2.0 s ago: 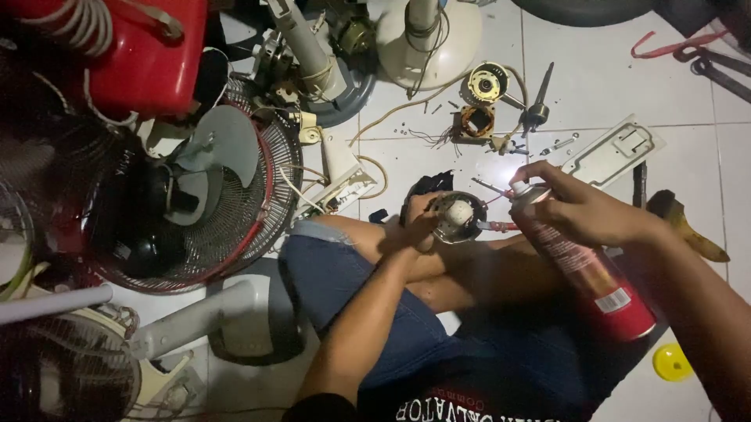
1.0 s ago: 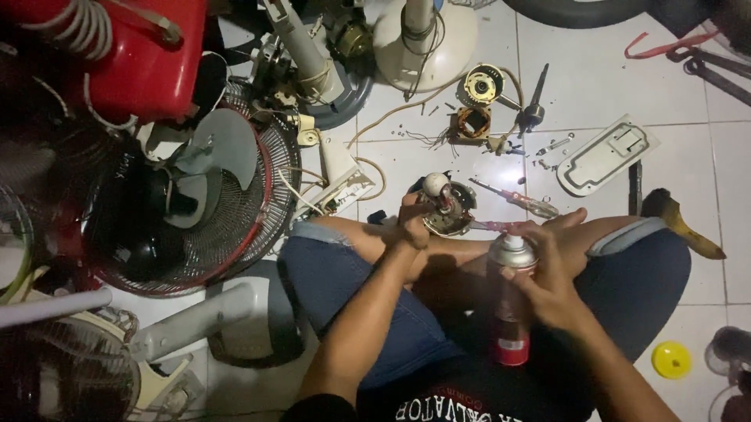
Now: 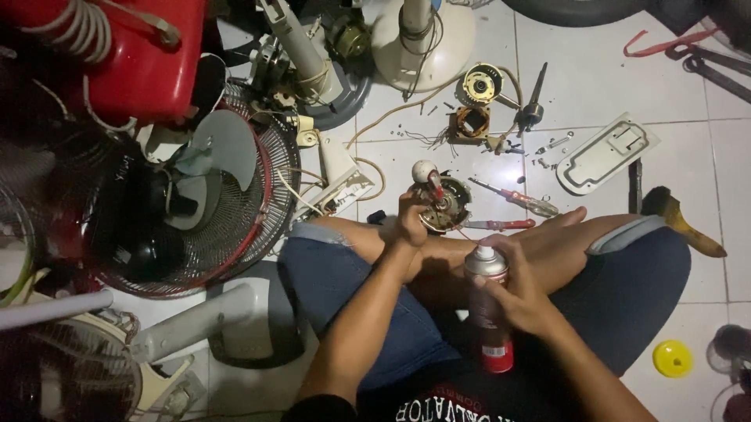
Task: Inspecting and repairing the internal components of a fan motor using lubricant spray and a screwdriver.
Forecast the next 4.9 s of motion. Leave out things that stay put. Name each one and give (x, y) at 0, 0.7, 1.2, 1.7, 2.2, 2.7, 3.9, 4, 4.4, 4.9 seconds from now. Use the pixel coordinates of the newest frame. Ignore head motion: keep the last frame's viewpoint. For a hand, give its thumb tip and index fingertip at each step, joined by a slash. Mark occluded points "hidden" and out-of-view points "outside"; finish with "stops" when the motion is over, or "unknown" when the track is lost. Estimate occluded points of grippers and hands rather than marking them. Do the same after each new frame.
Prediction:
red lubricant spray can: (490, 308) (490, 307) (490, 306) (494, 292) (571, 164) (542, 168) (550, 169) stops
screwdriver with red, star-patterned, white-tipped handle: (431, 181) (434, 180) (434, 180) (437, 180) (433, 180) (437, 188) (453, 198) (460, 207) (458, 233) (464, 232)
left hand: (419, 202)/(427, 206) (417, 204)/(421, 212) (424, 201)/(428, 209) (425, 202)/(428, 209) (416, 210)/(419, 199) (423, 209)/(424, 207) (432, 203)/(442, 196) (441, 200)/(442, 208) (427, 204)/(435, 195) (422, 207)/(432, 198)
right hand: (476, 285)/(484, 248) (475, 281)/(486, 246) (475, 275)/(487, 242) (479, 277)/(500, 231) (563, 157)/(623, 104) (534, 171)/(577, 121) (446, 219)/(459, 169) (449, 223)/(465, 183) (449, 249)/(450, 228) (492, 243)/(496, 192)

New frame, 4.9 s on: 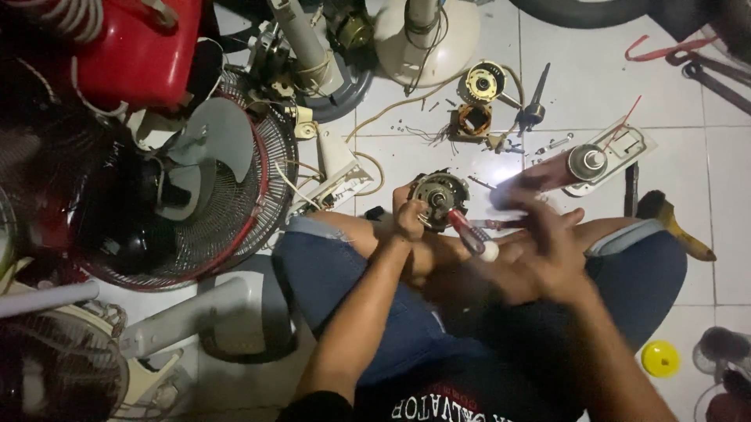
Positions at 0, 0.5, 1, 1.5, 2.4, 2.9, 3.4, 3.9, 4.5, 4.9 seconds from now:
red lubricant spray can: (563, 170) (564, 167) (571, 216) (488, 275) (471, 278) (474, 285) (481, 285) stops
screwdriver with red, star-patterned, white-tipped handle: (466, 232) (447, 233) (455, 230) (461, 226) (469, 229) (466, 226) (468, 234) (463, 236) stops
left hand: (424, 205)/(435, 197) (410, 204)/(413, 205) (415, 202)/(424, 200) (426, 189)/(432, 188) (432, 198)/(437, 187) (433, 190)/(435, 187) (437, 198)/(432, 196) (441, 193)/(435, 199) (439, 192)/(432, 207) (430, 198)/(434, 206)
right hand: (499, 244)/(504, 193) (553, 167)/(597, 141) (593, 229)/(660, 189) (480, 275)/(494, 239) (450, 281)/(479, 246) (463, 277)/(486, 246) (481, 264)/(500, 230) (479, 266)/(504, 231) (472, 265)/(498, 228) (476, 260)/(503, 226)

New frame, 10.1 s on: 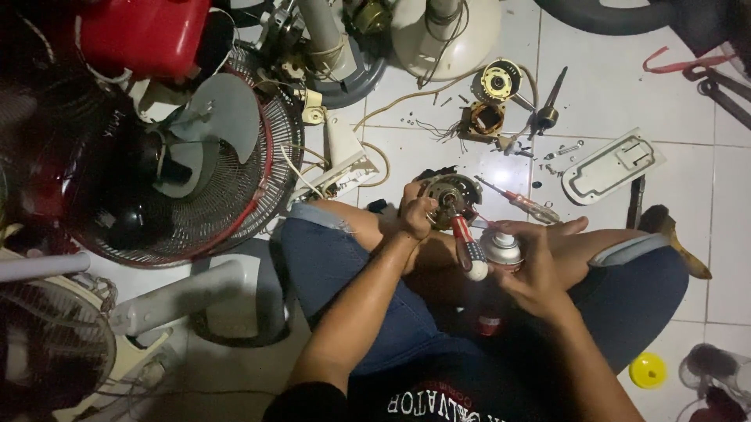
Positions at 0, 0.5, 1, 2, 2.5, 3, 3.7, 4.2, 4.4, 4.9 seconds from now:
red lubricant spray can: (494, 284) (495, 282) (495, 280) (505, 282) (605, 179) (553, 162) (547, 167) stops
screwdriver with red, star-patterned, white-tipped handle: (466, 244) (468, 246) (469, 246) (472, 245) (474, 238) (471, 240) (479, 234) (470, 239) (465, 238) (486, 222)
left hand: (444, 189)/(435, 209) (448, 193)/(434, 213) (450, 196)/(443, 207) (442, 197)/(449, 202) (429, 204)/(441, 198) (441, 199)/(451, 186) (433, 204)/(438, 200) (438, 197)/(433, 200) (442, 198)/(442, 200) (444, 204)/(444, 199)
right hand: (486, 267)/(508, 231) (488, 260)/(515, 227) (492, 259)/(518, 225) (498, 266)/(525, 228) (612, 172)/(689, 128) (548, 166)/(603, 125) (564, 186)/(614, 154) (458, 253)/(462, 217) (455, 266)/(456, 226) (497, 229)/(490, 207)

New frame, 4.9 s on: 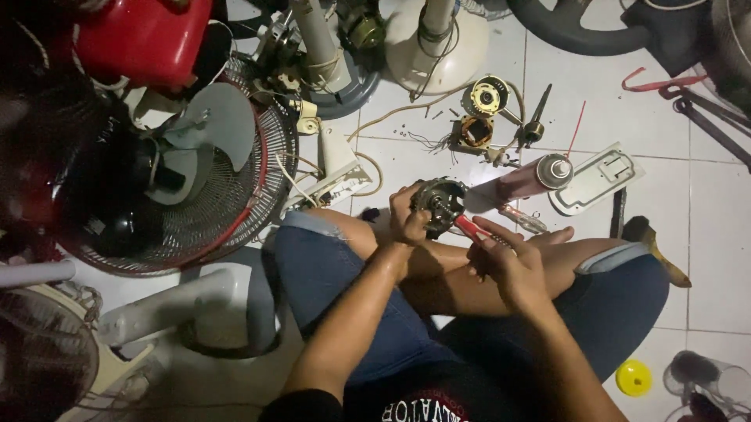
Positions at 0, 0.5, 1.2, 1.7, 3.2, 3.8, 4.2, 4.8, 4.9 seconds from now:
round metal motor end cover: (439, 205) (447, 209) (443, 209) (441, 209) (443, 211) (445, 208) (459, 201) (454, 198) (452, 197)
screwdriver with red, star-patterned, white-tipped handle: (478, 232) (484, 229) (483, 243) (548, 243) hidden hidden hidden hidden hidden
dark cloth rag: hidden hidden hidden hidden hidden (419, 230) (429, 217) (419, 203) (419, 197)
left hand: (438, 214)/(438, 210) (438, 215)/(438, 211) (438, 217)/(443, 209) (429, 218)/(442, 188) (435, 215)/(458, 187) (415, 204)/(419, 191) (437, 238)/(417, 222) (407, 187)/(407, 198) (408, 182)/(410, 191)
right hand: (488, 239)/(481, 218) (475, 240)/(469, 221) (485, 261)/(482, 232) (555, 259)/(551, 231) (476, 213)/(456, 195) (477, 196)/(469, 197) (485, 190)/(479, 192) (477, 192)/(475, 194) (474, 190)/(469, 193)

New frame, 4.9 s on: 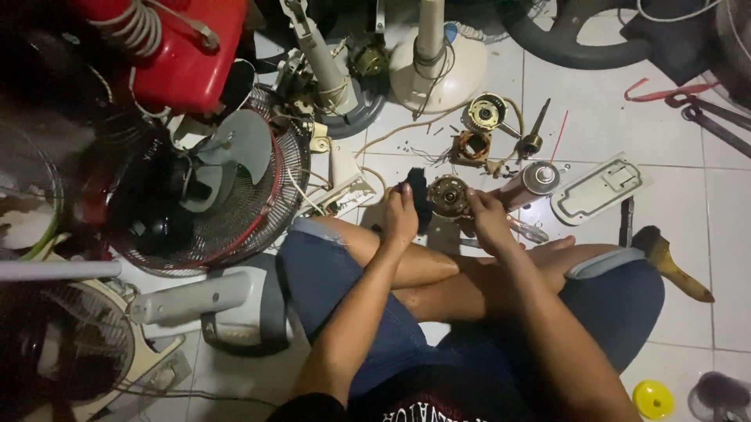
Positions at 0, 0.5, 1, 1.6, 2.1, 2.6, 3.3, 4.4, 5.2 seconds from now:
round metal motor end cover: (448, 197) (444, 199) (441, 202) (453, 189) (460, 188) (461, 188) (447, 194) (435, 201) (439, 196)
dark cloth rag: (418, 198) (430, 196) (434, 205) (411, 200) (417, 196) (422, 200) (437, 199) (437, 212) (440, 208)
left hand: (406, 183)/(411, 193) (439, 212)/(421, 174) (436, 210)/(427, 187) (396, 195)/(398, 178) (418, 195)/(408, 172) (423, 202)/(416, 186) (442, 209)/(448, 196) (431, 209)/(426, 192) (430, 191)/(432, 179)
right hand: (467, 189)/(466, 193) (453, 192)/(451, 192) (452, 195)/(452, 197) (475, 185)/(469, 187) (483, 184)/(478, 187) (484, 185)/(479, 187) (467, 186)/(462, 193) (461, 186)/(465, 177) (452, 195)/(453, 192)

